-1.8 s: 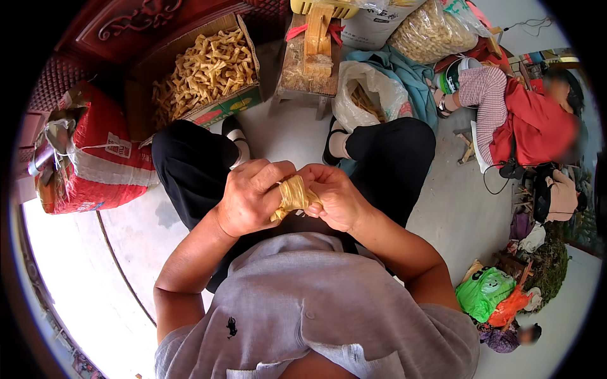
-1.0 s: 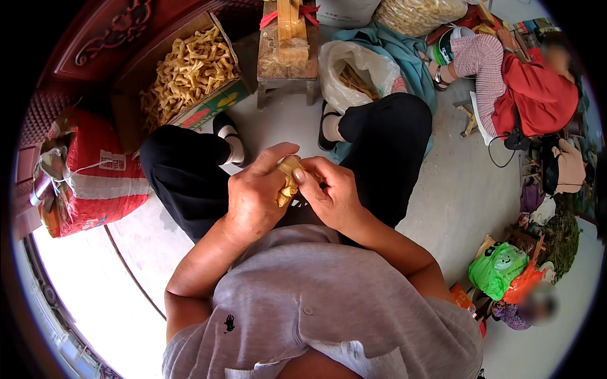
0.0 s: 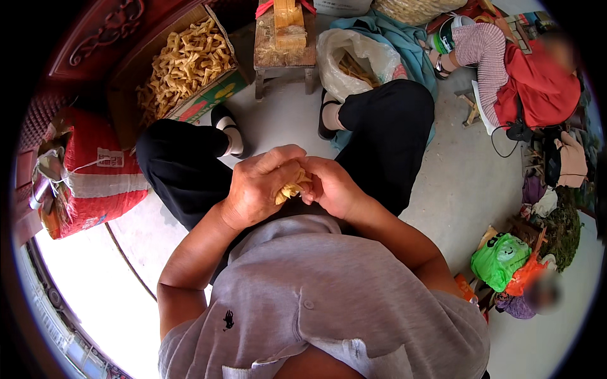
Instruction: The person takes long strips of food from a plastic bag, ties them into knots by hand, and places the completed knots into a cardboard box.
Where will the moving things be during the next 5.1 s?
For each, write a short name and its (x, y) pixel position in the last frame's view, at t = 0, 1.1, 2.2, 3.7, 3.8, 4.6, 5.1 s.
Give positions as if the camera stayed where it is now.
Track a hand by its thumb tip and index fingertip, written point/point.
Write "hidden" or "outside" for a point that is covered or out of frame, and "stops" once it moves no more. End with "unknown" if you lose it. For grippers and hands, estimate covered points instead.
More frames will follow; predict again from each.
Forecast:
bunch of knotted tofu skin strip: (292, 186) (265, 180) (266, 55) (259, 35) (259, 36) (262, 48) (263, 47)
left hand: (293, 179)/(297, 165) (273, 161)/(282, 141) (275, 32)/(277, 30) (235, 6)/(269, 17) (241, 7)/(270, 16) (277, 38)/(277, 40) (276, 45)/(277, 38)
right hand: (307, 155)/(297, 176) (309, 162)/(307, 170) (306, 35)/(306, 39) (301, 21)/(290, 32) (296, 20)/(287, 35) (274, 45)/(279, 45) (286, 36)/(287, 38)

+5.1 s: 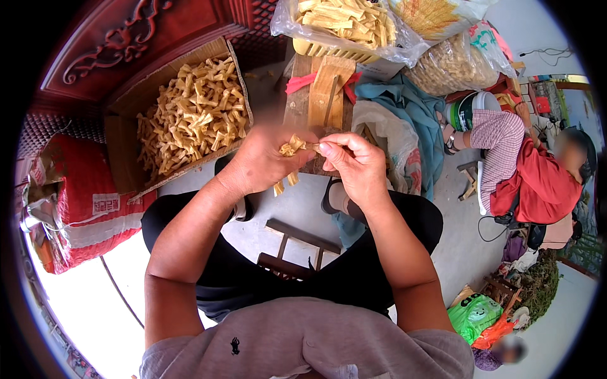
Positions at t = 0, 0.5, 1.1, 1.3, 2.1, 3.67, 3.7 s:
bunch of knotted tofu skin strip: (293, 152) (315, 126) (306, 114) (278, 99) hidden hidden hidden
left hand: (310, 155)/(310, 140) (306, 130)/(313, 111) (298, 119)/(300, 109) (264, 101)/(260, 94) (251, 107)/(244, 85) (301, 172)/(328, 166) (302, 174)/(328, 168)
right hand: (323, 145)/(322, 144) (333, 120)/(332, 117) (345, 115)/(346, 113) (351, 112)/(350, 109) outside (362, 178)/(370, 171) (359, 177)/(366, 170)

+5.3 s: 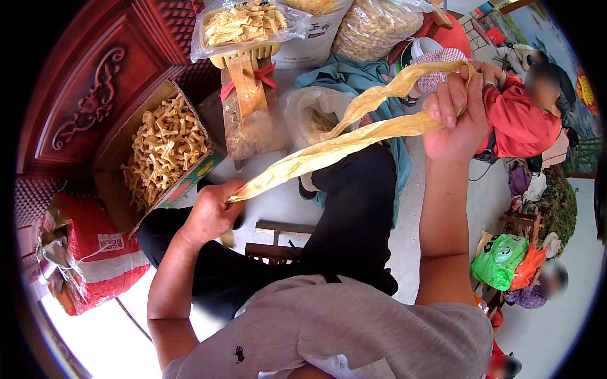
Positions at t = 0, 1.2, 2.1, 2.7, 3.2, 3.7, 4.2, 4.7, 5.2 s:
long yellow tofu skin strip: (365, 135) (257, 137) (248, 162) (243, 147) (231, 140) (245, 145) (257, 108) (230, 150) (244, 167)
left hand: (241, 202)/(247, 191) (245, 138)/(251, 139) (258, 163)/(254, 142) (240, 156)/(242, 148) (211, 132)/(217, 130) (237, 141)/(235, 140) (246, 108)/(242, 111) (241, 141)/(251, 151) (252, 173)/(250, 148)
right hand: (485, 80)/(463, 71) (253, 140)/(256, 133) (243, 168)/(241, 167) (247, 149)/(258, 154) (248, 130)/(252, 160) (252, 139)/(259, 157) (268, 101)/(278, 99) (236, 148)/(225, 134) (242, 167)/(244, 173)

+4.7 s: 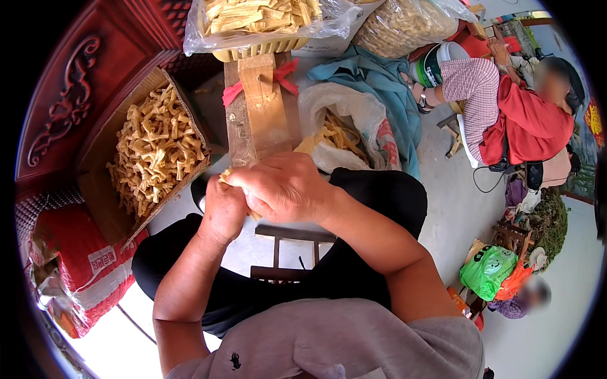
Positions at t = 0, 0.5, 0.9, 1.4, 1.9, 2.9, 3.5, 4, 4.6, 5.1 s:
long yellow tofu skin strip: (237, 185) (257, 208) (247, 180) (246, 187) (245, 177) (246, 201) (267, 212) (252, 184) (239, 171) (264, 125)
left hand: (250, 168)/(261, 179) (268, 218)/(266, 189) (253, 184)/(252, 167) (231, 181)/(233, 178) (237, 173)/(241, 166) (265, 183)/(268, 187) (264, 209)/(269, 193) (251, 193)/(255, 182) (239, 177)/(232, 163) (252, 122)/(252, 123)
right hand: (247, 187)/(235, 176) (253, 205)/(256, 212) (260, 168)/(258, 175) (266, 185)/(281, 221) (265, 175)/(274, 199) (251, 188)/(244, 177) (254, 198)/(250, 204) (254, 192)/(263, 191) (261, 172)/(264, 200) (281, 118)/(292, 116)

